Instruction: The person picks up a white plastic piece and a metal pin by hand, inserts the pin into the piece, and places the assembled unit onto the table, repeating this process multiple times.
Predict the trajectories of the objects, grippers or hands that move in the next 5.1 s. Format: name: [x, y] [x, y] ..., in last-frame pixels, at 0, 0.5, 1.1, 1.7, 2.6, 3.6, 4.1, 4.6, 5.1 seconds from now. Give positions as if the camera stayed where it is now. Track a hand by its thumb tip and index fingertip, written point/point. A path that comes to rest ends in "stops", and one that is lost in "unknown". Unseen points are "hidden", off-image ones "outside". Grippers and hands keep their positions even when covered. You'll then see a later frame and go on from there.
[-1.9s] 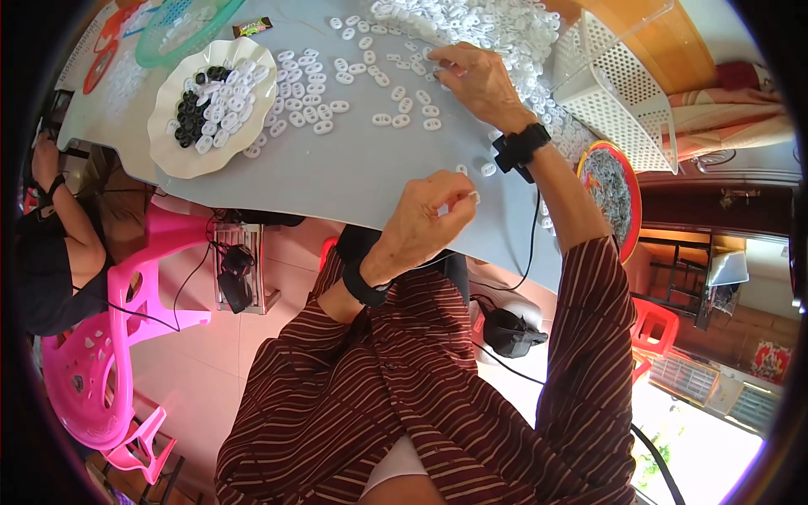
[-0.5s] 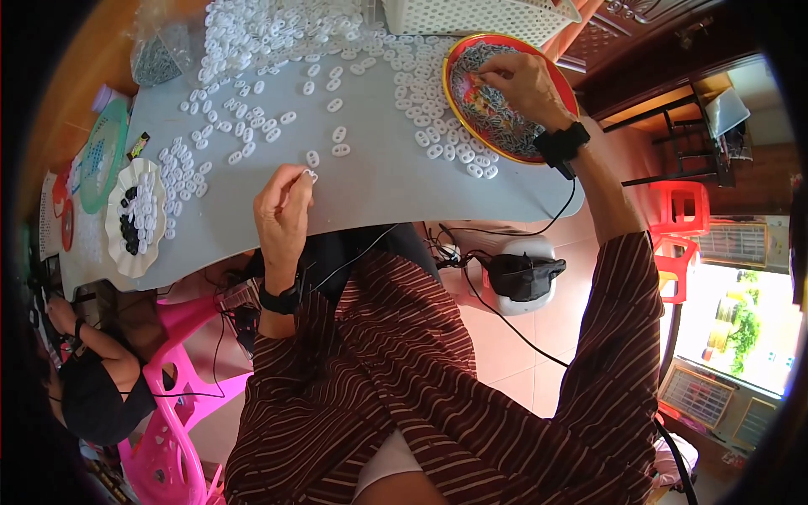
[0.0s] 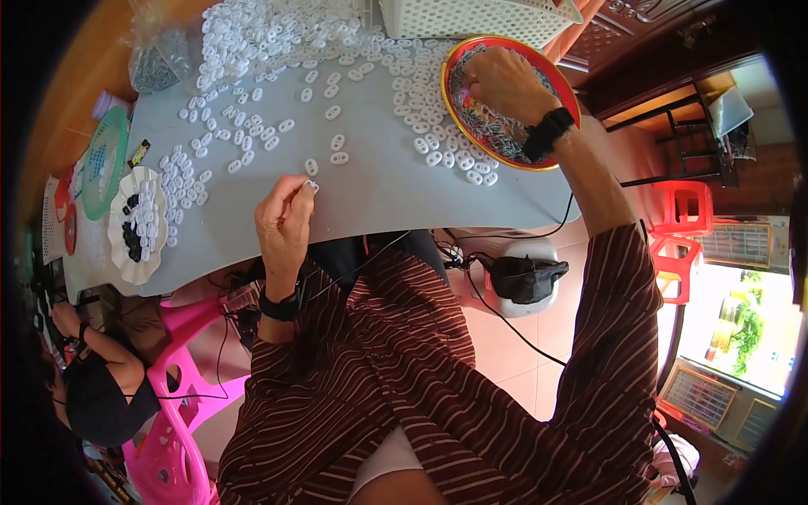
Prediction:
small white plastic insert: [312, 186] [321, 173] [320, 171] [322, 175] [331, 179] [327, 174] [341, 165] [338, 170] [332, 182]
small metal pin: hidden [351, 152] [327, 167] [329, 169] [334, 176] hidden hidden hidden hidden
left hand: [306, 187]/[308, 186] [317, 178]/[322, 178] [318, 177]/[320, 182] [323, 180]/[322, 187] [330, 184]/[328, 185] [327, 183]/[332, 178] [310, 172]/[305, 155] [320, 180]/[308, 174] [301, 169]/[308, 171]
right hand: [480, 80]/[482, 75] [361, 149]/[353, 143] [335, 165]/[329, 150] [336, 169]/[332, 152] [335, 172]/[337, 175] [331, 176]/[329, 175] [344, 161]/[341, 160] [342, 167]/[339, 166] [337, 179]/[330, 171]

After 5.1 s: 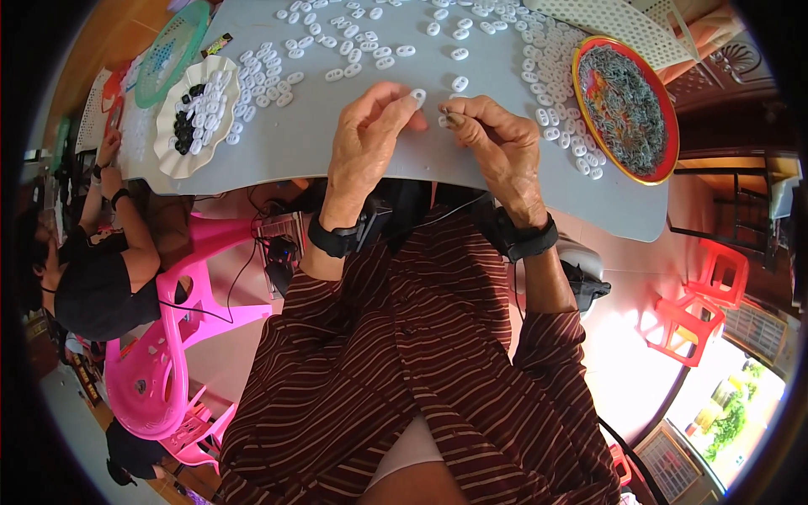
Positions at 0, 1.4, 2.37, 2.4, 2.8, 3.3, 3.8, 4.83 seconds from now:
white oval plastic shell: [418, 97] [439, 109] [443, 125] [444, 125] [441, 121] [441, 114] [442, 107] hidden
left hand: [414, 97]/[416, 103] [429, 105]/[436, 121] [430, 127]/[427, 132] [431, 126]/[427, 133] [427, 111]/[428, 133] [428, 106]/[430, 125] [431, 119]/[432, 138] [462, 144]/[449, 156]
right hand: [452, 120]/[444, 110] [436, 131]/[440, 101] [437, 140]/[445, 122] [438, 140]/[446, 123] [438, 133]/[443, 120] [441, 128]/[440, 110] [453, 106]/[448, 101] [370, 12]/[361, 11]

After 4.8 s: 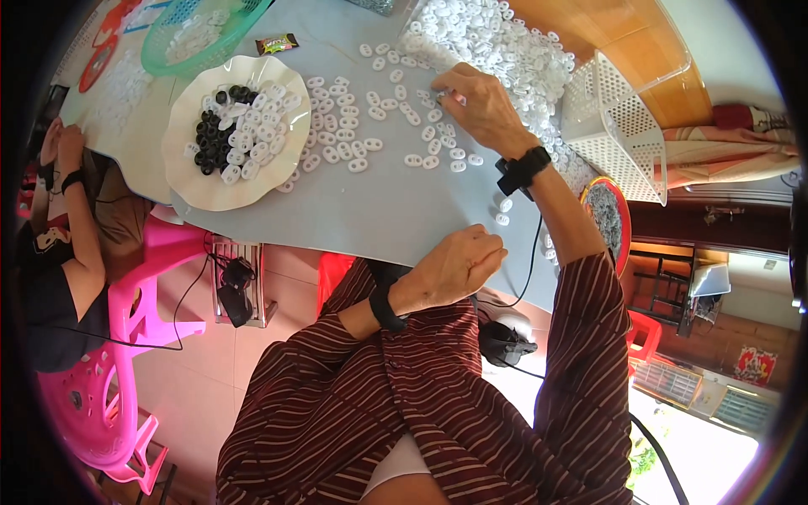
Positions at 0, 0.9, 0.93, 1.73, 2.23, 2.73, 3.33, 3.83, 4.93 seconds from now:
left hand: [499, 256]/[484, 260] [499, 252]/[481, 256] [499, 252]/[482, 256] [482, 222]/[481, 240] [473, 200]/[484, 221] [487, 213]/[488, 212] [482, 217]/[476, 222] [480, 220]/[475, 224] [481, 230]/[476, 235]
right hand: [449, 95]/[440, 89] [481, 101]/[473, 92] [485, 99]/[478, 91] [478, 150]/[475, 145] [495, 213]/[489, 205] [497, 216]/[490, 210] [516, 208]/[509, 205] [492, 220]/[485, 220] [475, 143]/[472, 135]

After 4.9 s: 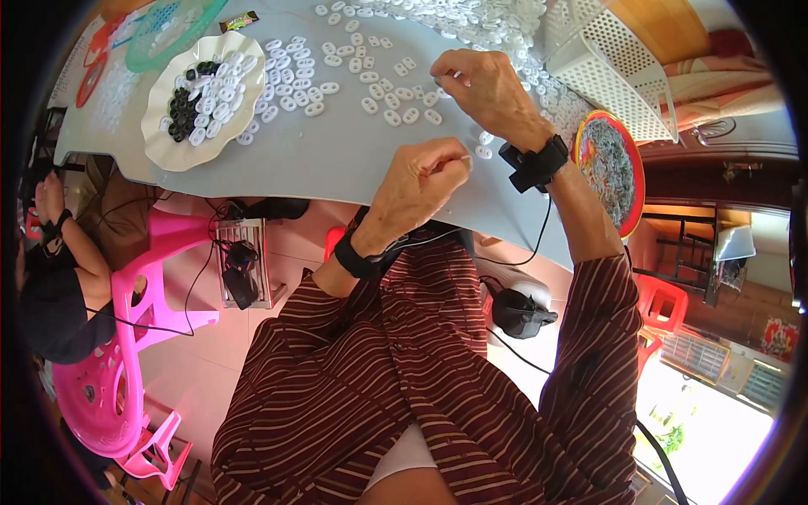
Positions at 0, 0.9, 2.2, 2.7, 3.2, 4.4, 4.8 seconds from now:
small white plastic insert: [466, 158] [464, 159] [480, 171] [467, 163] [472, 170] [463, 163] [463, 163]
left hand: [461, 165]/[457, 173] [461, 160]/[456, 171] [477, 178]/[474, 177] [464, 167]/[459, 169] [472, 175]/[467, 174] [461, 164]/[455, 167] [461, 165]/[456, 167]
right hand: [446, 79]/[442, 73] [522, 87]/[517, 81] [483, 64]/[480, 63] [528, 121]/[523, 117] [485, 94]/[481, 90] [592, 152]/[590, 149] [599, 150]/[596, 147]

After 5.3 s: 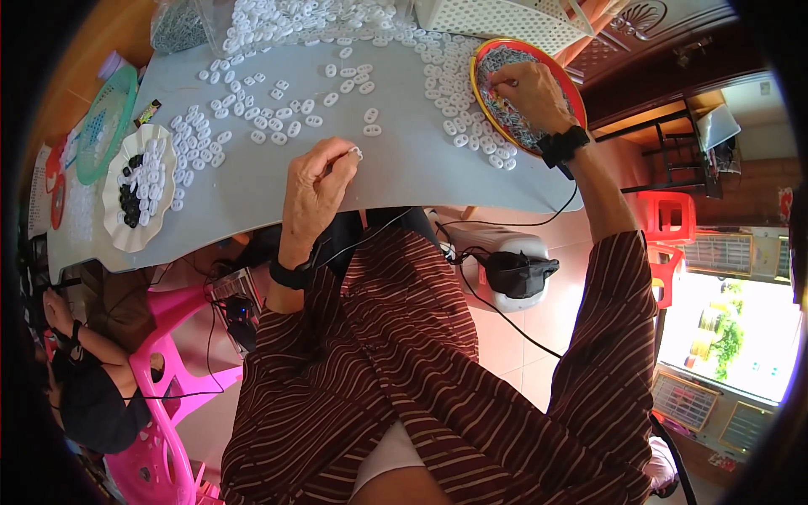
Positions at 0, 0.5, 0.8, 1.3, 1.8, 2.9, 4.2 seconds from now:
right hand: [501, 84]/[495, 77] [499, 79]/[494, 73] [500, 78]/[495, 74] [503, 79]/[497, 76] [504, 82]/[506, 80] [375, 136]/[371, 131] [374, 141]/[373, 126]

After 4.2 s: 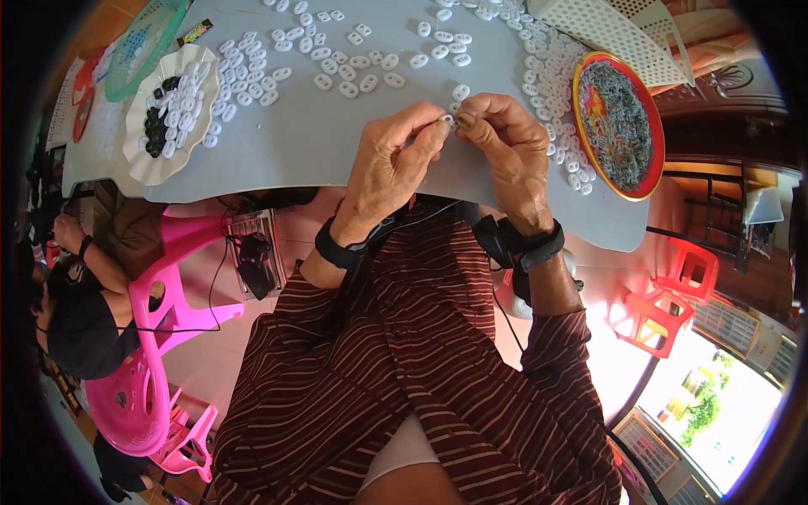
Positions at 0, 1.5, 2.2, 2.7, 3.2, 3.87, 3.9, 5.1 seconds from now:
small white plastic insert: [447, 120] [450, 122] [452, 123] [450, 112] [491, 122] [489, 125] [489, 124] [478, 133]
white oval plastic shell: [454, 107] [454, 107] [454, 107] hidden hidden [471, 119] [472, 119] [466, 110]
left hand: [446, 126]/[445, 126] [445, 127]/[445, 133] [447, 127]/[446, 132] [438, 121]/[442, 116] [448, 118]/[456, 98] [462, 117]/[469, 109] [462, 118]/[467, 110] [455, 109]/[467, 110]
right hand: [463, 123]/[465, 105] [464, 115]/[458, 116] [459, 119]/[457, 124] [461, 118]/[459, 112] [494, 128]/[491, 118] [494, 129]/[489, 122] [494, 129]/[488, 122] [478, 140]/[485, 119]

